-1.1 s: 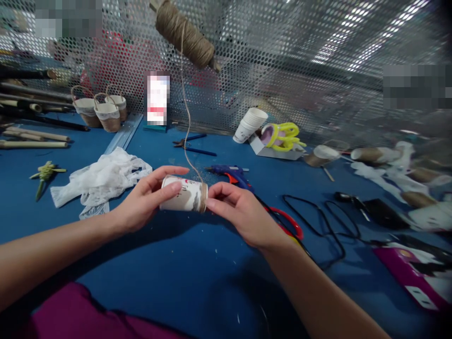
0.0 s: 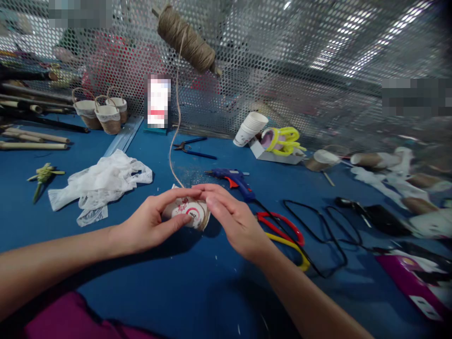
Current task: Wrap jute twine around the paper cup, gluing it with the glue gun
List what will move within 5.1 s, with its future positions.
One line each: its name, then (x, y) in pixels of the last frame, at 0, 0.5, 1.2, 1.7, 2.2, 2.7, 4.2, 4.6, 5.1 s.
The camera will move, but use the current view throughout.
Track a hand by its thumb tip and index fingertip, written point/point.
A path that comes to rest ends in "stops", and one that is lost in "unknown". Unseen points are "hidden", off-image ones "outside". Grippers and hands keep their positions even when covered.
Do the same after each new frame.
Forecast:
white printed paper cup: (189, 211) (186, 212) (183, 209) (181, 206) stops
blue hot glue gun: (233, 179) (233, 179) (232, 175) (258, 201) (249, 212) (244, 214) (243, 225) (244, 221) (243, 226)
left hand: (189, 216)/(200, 194) (189, 216)/(194, 194) (183, 206)/(186, 197) (177, 199)/(181, 197) stops
right hand: (207, 198)/(191, 199) (204, 206)/(187, 201) (238, 186)/(237, 179) (239, 217)/(234, 216) (245, 224)/(234, 229) (253, 229)/(227, 230) (235, 235)/(228, 232) (240, 238)/(228, 234) (237, 231)/(233, 230)

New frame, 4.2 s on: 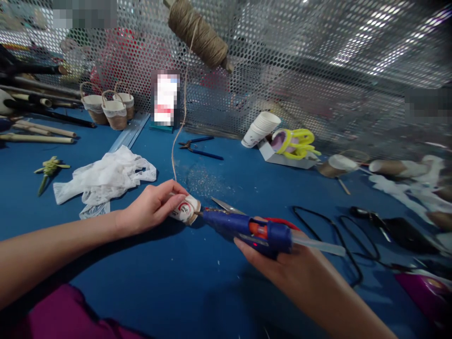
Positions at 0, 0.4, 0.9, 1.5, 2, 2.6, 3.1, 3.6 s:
blue hot glue gun: (250, 232) (251, 227) (250, 232) (250, 233) (250, 218) (252, 223) (245, 216) (250, 224)
right hand: (240, 240)/(233, 237) (245, 244)/(233, 239) (243, 237)/(239, 236) (252, 241)/(232, 239) (274, 236)/(238, 227) (268, 237)/(233, 229) (264, 227)/(233, 223) (265, 238)/(235, 237)

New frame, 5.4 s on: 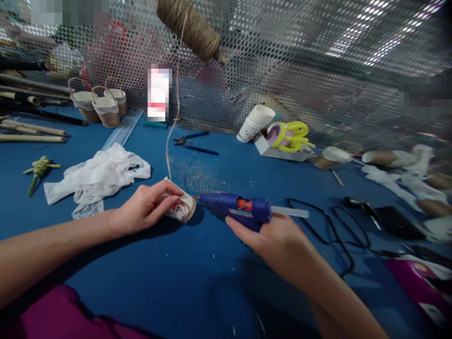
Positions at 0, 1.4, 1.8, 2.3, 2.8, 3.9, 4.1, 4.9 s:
white printed paper cup: (177, 205) (177, 205) (178, 204) (181, 208) (183, 214) stops
blue hot glue gun: hidden (237, 206) (246, 181) (233, 171) (238, 177) stops
jute twine strand: (175, 121) (175, 121) (175, 121) (175, 121) (198, 122) (209, 132) (210, 128) (204, 127)
left hand: (176, 198)/(180, 196) (175, 197)/(180, 195) (175, 198)/(179, 195) (177, 210)/(185, 207) (179, 213)/(187, 203) (184, 228)/(194, 211) (185, 228)/(192, 212) (183, 229)/(190, 216)

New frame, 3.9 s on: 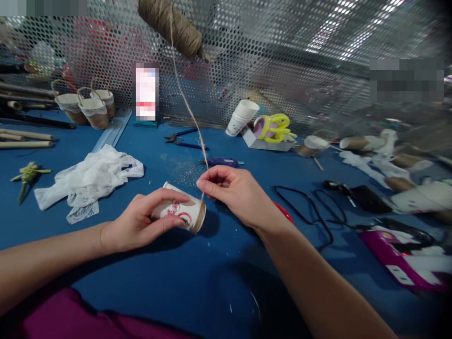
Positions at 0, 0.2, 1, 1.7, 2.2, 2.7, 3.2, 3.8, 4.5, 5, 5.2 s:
white printed paper cup: (181, 209) (181, 208) (180, 207) (183, 209) (181, 208) (177, 202) (171, 195) (174, 191) (174, 201) (180, 209) (182, 213)
jute twine strand: (197, 127) (197, 124) (192, 123) (196, 124) (191, 126) (186, 127) (176, 121) (178, 118) (180, 121) (187, 124) (192, 121)
left hand: (179, 219)/(188, 202) (180, 219)/(186, 204) (178, 220)/(184, 207) (178, 222)/(184, 210) (178, 223)/(184, 210) (175, 208)/(181, 198) (174, 191)/(176, 184) (174, 203)/(180, 191) (180, 202)/(186, 189) (183, 218)/(195, 206) (183, 224)/(198, 211)
right hand: (197, 185)/(200, 185) (194, 186)/(198, 187) (189, 189)/(193, 189) (201, 192)/(207, 192) (192, 194)/(201, 198) (192, 182)/(200, 193) (186, 202)/(194, 204) (193, 184)/(198, 193) (194, 202)/(200, 206) (189, 141)/(185, 148) (188, 125)/(184, 121)

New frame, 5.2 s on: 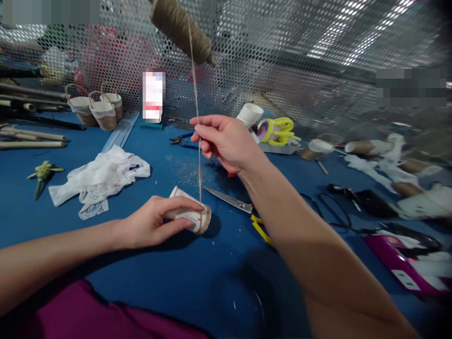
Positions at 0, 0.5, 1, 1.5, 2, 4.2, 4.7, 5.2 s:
white printed paper cup: (189, 212) (198, 241) (190, 227) (189, 218) (186, 214) (178, 198) stops
blue hot glue gun: (225, 168) (225, 168) (225, 168) (225, 168) (225, 168) hidden (241, 207) hidden
jute twine strand: (198, 124) (179, 135) (183, 136) (190, 135) (168, 134) (175, 134) stops
left hand: (190, 223)/(204, 211) (197, 251)/(214, 237) (196, 229)/(204, 214) (192, 219)/(203, 205) (190, 216)/(198, 205) (180, 194)/(186, 190) stops
right hand: (195, 128)/(191, 125) (187, 192)/(175, 193) (175, 172)/(169, 172) (192, 165)/(193, 174) (199, 174)/(187, 183) unknown

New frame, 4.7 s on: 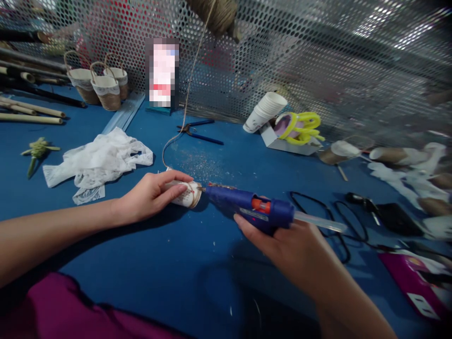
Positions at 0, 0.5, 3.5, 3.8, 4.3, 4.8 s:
blue hot glue gun: (251, 208) hidden (252, 215) stops

